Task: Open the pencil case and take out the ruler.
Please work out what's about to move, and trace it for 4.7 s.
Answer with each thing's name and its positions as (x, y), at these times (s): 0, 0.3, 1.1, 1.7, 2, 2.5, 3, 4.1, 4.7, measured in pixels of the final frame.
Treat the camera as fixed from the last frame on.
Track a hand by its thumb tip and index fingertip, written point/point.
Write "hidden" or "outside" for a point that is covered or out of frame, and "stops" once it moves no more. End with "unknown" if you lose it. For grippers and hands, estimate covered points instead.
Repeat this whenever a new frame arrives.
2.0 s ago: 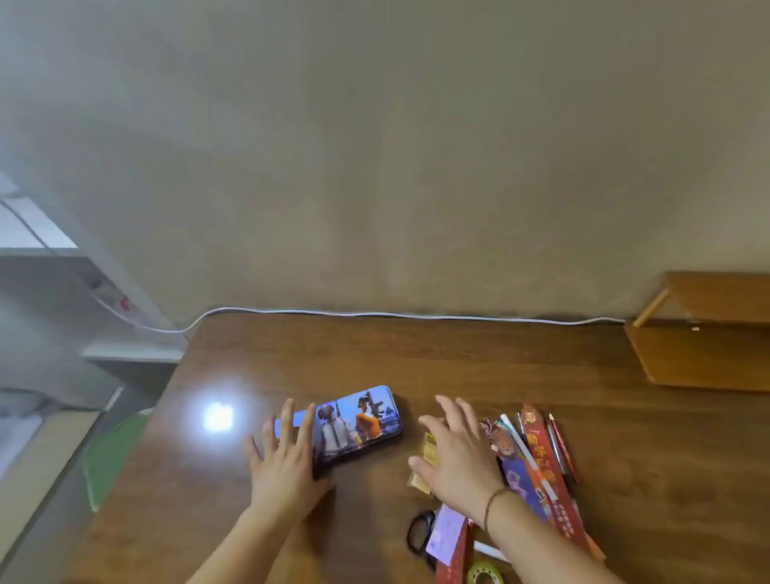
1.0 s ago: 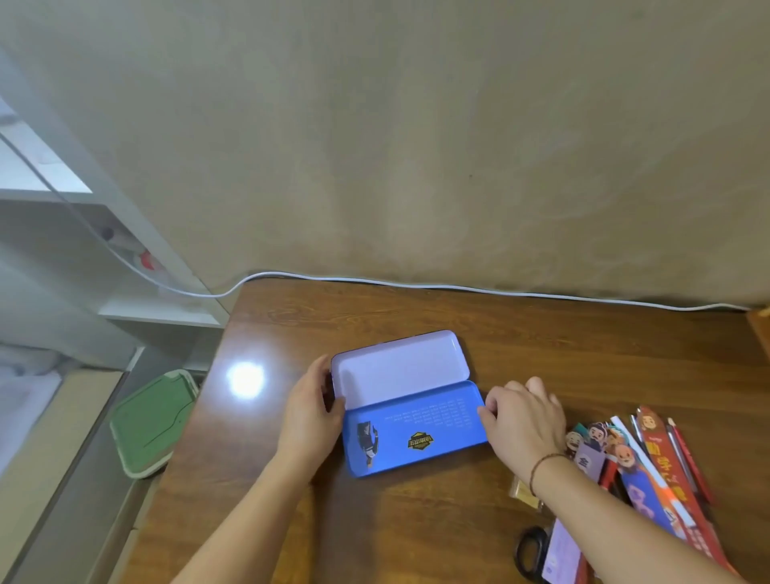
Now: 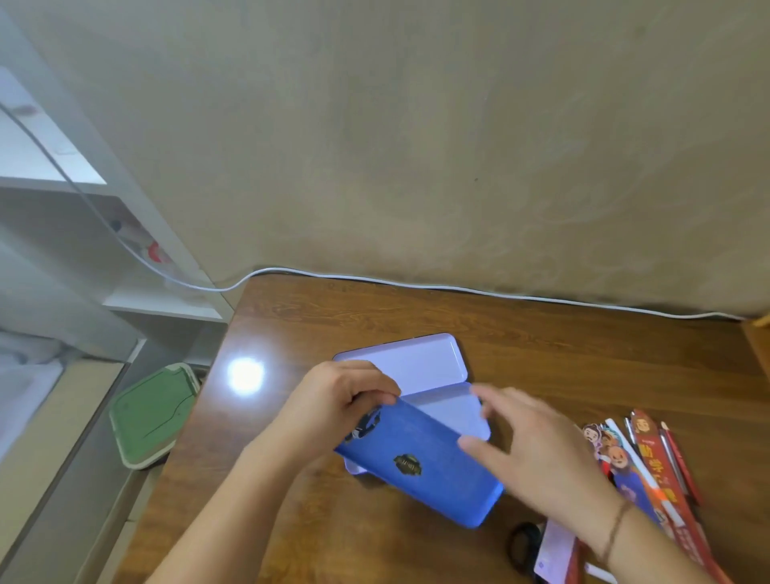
blue inner tray: (419, 461) (421, 509) (405, 577) (413, 570) stops
lavender bookmark: (563, 530) (563, 530) (571, 512) (571, 507) (575, 503) (556, 508) (516, 506) (537, 513) (545, 512)
dark red bookmark: (582, 574) (582, 574) (582, 574) (582, 574) (582, 574) (582, 574) (597, 543) (566, 521) (577, 523)
blue bookmark: (635, 496) (635, 496) (635, 496) (635, 496) (635, 496) (635, 496) (635, 496) (635, 496) (635, 533)
left hand: (383, 391)/(397, 396) (426, 427)/(414, 386) (466, 527)/(483, 514) (574, 573)/(578, 558) (578, 534)/(584, 545) (601, 519)/(598, 525) (548, 504)/(548, 485) (566, 522)/(573, 515) (575, 523)/(579, 516)
right hand: (463, 436)/(463, 388) (444, 516)/(437, 509) (556, 549)/(598, 583) (574, 558)/outside (604, 552)/outside (612, 576)/outside (603, 572)/outside (681, 571)/outside (671, 567)/outside

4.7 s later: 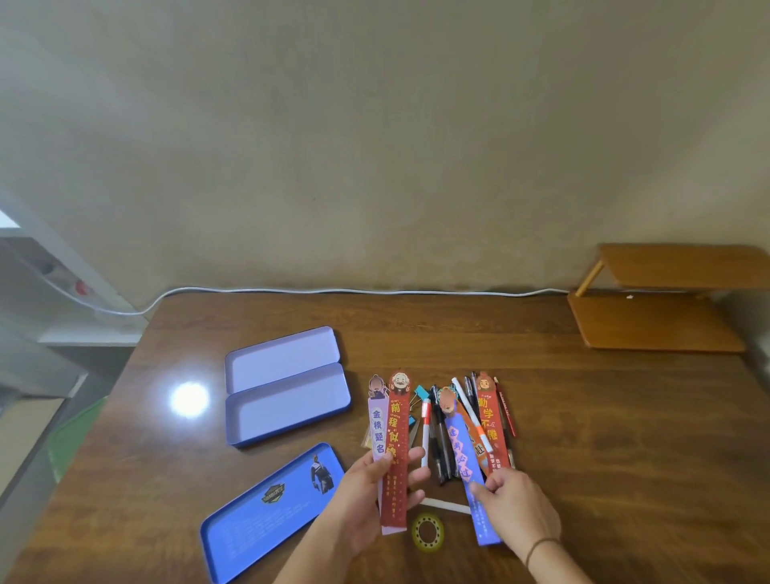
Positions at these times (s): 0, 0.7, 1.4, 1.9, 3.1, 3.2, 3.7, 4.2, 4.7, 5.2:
lavender bookmark: (380, 450) (404, 453) (383, 455) (405, 440) (402, 459) (403, 456) (381, 462) hidden hidden hidden
dark red bookmark: (397, 453) (421, 427) (401, 435) (418, 424) (412, 441) (412, 437) (388, 442) hidden hidden hidden
blue bookmark: (467, 465) (431, 454) (414, 453) (437, 434) (424, 441) (424, 438) (396, 436) hidden hidden hidden
red bookmark: (493, 431) (493, 431) (507, 431) (460, 416) (433, 440) (429, 436) (410, 433) hidden hidden hidden
orange bookmark paired with a teal one: (480, 448) (480, 448) (480, 448) (480, 448) (462, 437) (449, 434) (437, 424) (339, 486) (283, 481) (234, 481)
left hand: (390, 451)/(402, 448) (426, 460)/(433, 456) (408, 458)/(406, 460) (432, 450)/(437, 449) (436, 465)/(441, 460) (436, 459)/(443, 456) (419, 477)/(416, 458) (329, 425)/(340, 409) (228, 416)/(245, 400) (200, 417)/(213, 414)
right hand: (469, 478)/(489, 496) (459, 448)/(474, 480) (503, 462)/(514, 478) (464, 451)/(463, 474) (460, 468)/(454, 478) (448, 465)/(443, 473) (428, 452)/(430, 456) (365, 532)/(351, 518) (301, 484)/(301, 490) (233, 522)/(254, 504)

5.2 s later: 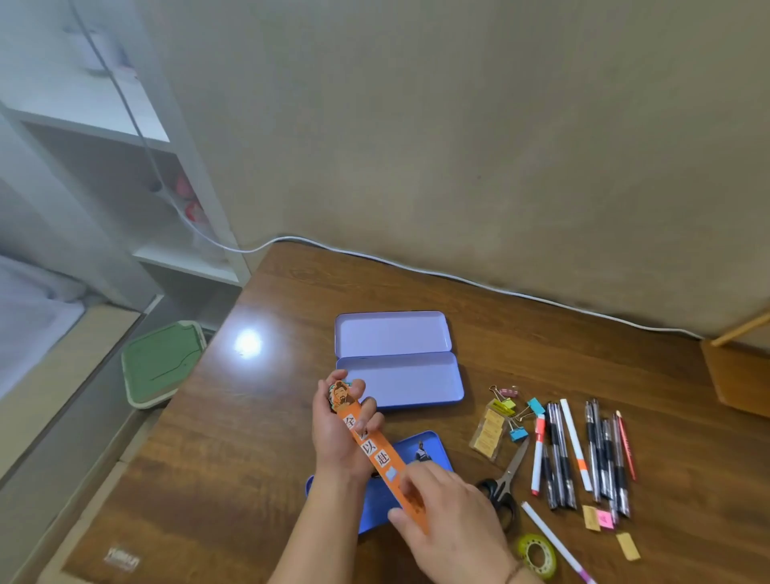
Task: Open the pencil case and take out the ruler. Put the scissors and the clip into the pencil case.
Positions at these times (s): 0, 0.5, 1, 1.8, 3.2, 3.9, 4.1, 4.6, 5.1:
orange bookmark paired with a teal one: (379, 455) (361, 417) (366, 389) (392, 370) (399, 368) (398, 377) stops
black-handled scissors: (504, 484) (504, 484) (504, 484) (504, 484) (504, 484) (504, 484) (512, 484) (509, 481) (413, 374)
left hand: (332, 376)/(350, 377) (326, 366)/(334, 371) (322, 358)/(328, 365) (360, 382)/(362, 354) (360, 384)/(361, 359) (509, 507)/(497, 485) (514, 506)/(496, 478) (500, 483)/(506, 475) (341, 386)/(341, 361)
right hand: (384, 499)/(404, 486) (371, 467)/(379, 448) (381, 407)/(382, 400) (408, 395)/(404, 384) (442, 386)/(442, 359) (571, 507)/(569, 493) (565, 513)/(563, 498) (533, 502)/(516, 474) (437, 388)/(415, 374)

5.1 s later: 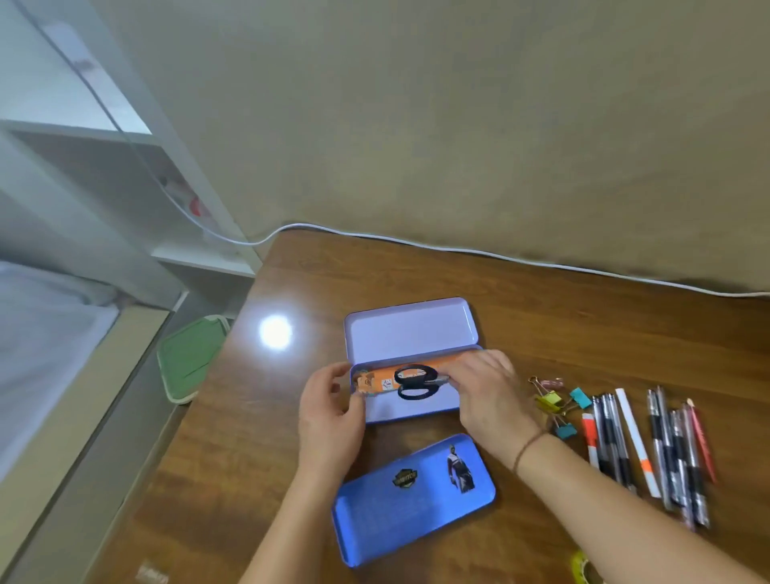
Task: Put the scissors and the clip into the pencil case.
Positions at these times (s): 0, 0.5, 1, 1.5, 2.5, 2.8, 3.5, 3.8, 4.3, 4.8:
blue hinged tin pencil case: (415, 359) (415, 359) (417, 361) (425, 381) (434, 401) stops
black-handled scissors: (436, 380) (387, 396) (385, 438) stops
blue binder clip: (564, 430) (564, 430) (564, 430) (564, 430) (564, 430) (562, 435) (498, 412) (494, 402) stops
blue binder clip: (580, 397) (580, 397) (580, 397) (580, 397) (580, 397) (580, 397) (580, 397) (580, 397) (580, 397) (602, 413)
left hand: (358, 392)/(355, 366) (368, 411)/(367, 374) (392, 427)/(374, 377) (395, 449)/(374, 381) (464, 437)/(459, 417) (482, 457)/(476, 427) (484, 461)/(473, 427) (483, 462)/(473, 427) (484, 460)/(476, 423) (484, 461)/(476, 422)
right hand: (467, 387)/(440, 374) (403, 392)/(395, 385) (447, 434)/(446, 412) (455, 462)/(453, 436) (565, 451)/(564, 436) (579, 440)/(569, 436) (512, 412)/(503, 400) (504, 411)/(506, 406) (593, 398)/(576, 371) (596, 417)/(601, 410)

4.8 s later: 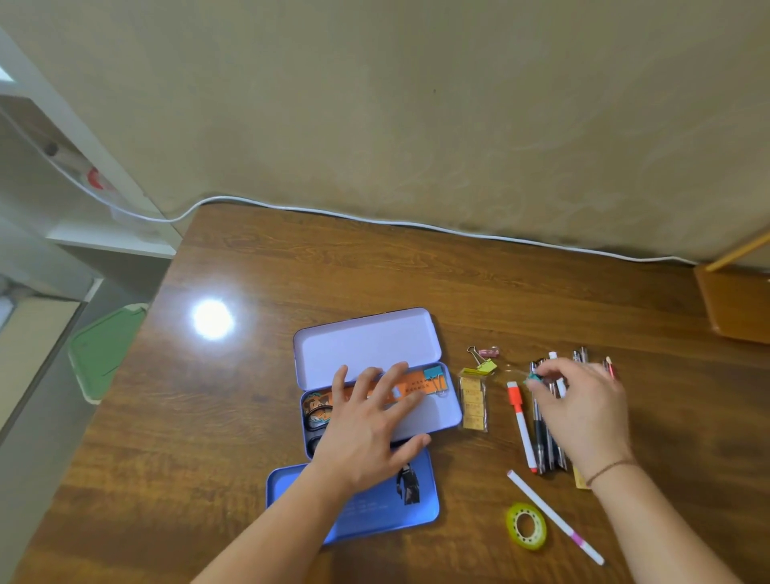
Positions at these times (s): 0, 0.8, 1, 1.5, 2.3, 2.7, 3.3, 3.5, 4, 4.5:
blue binder clip: (532, 377) (438, 420) (448, 419) hidden hidden hidden (451, 415) stops
yellow binder clip: (487, 366) (487, 366) (487, 366) (487, 366) (487, 366) (487, 366) (487, 366) (487, 366) (485, 373) (423, 416)
left hand: (424, 434)/(416, 396) (423, 434)/(414, 403) (423, 434)/(414, 403) (430, 401)/(430, 381) (429, 386)/(420, 382) (433, 378)/(423, 380) (438, 393)/(429, 381) (434, 398)/(430, 384) (429, 411)/(430, 394) (413, 391)/(423, 386)
right hand: (527, 381)/(531, 374) (438, 411)/(442, 408) (436, 413)/(438, 414) (441, 423)/(442, 425) (440, 433)/(444, 423) (440, 436)/(445, 423) (454, 419)/(455, 407) (497, 379)/(493, 362) (493, 380)/(486, 373) (423, 427)/(430, 425)

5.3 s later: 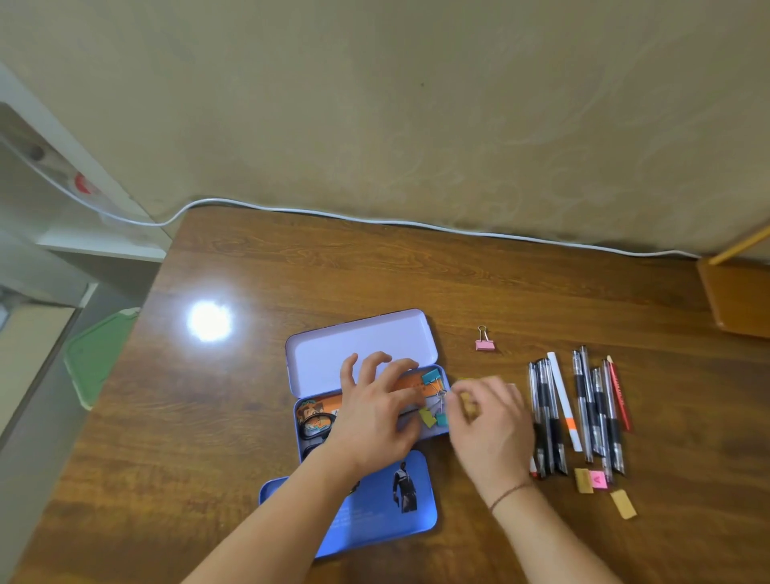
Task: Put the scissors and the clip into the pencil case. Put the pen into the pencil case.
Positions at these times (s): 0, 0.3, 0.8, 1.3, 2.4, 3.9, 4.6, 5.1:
pink binder clip: (485, 344) (485, 344) (415, 404) (419, 398) (434, 400) stops
white marker with red cap: (523, 436) (523, 436) (523, 436) (523, 436) (523, 436) (365, 403) (545, 463) (528, 469)
white pen with purple band: (558, 530) (558, 530) (558, 530) (558, 530) (558, 530) (558, 530) (558, 530) (584, 544)
left hand: (412, 419)/(420, 406) (409, 420)/(417, 403) (389, 404)/(409, 388) (407, 406)/(414, 399) (413, 415)/(420, 405) (316, 425)/(320, 390) (485, 498)/(501, 493) (516, 497)/(521, 489)
right hand: (452, 394)/(450, 393) (481, 349)/(478, 337) (418, 404)/(423, 416) (427, 408)/(435, 410) (429, 431)/(434, 412) (376, 401)/(384, 400) (546, 481)/(552, 480) (566, 537)/(567, 530)

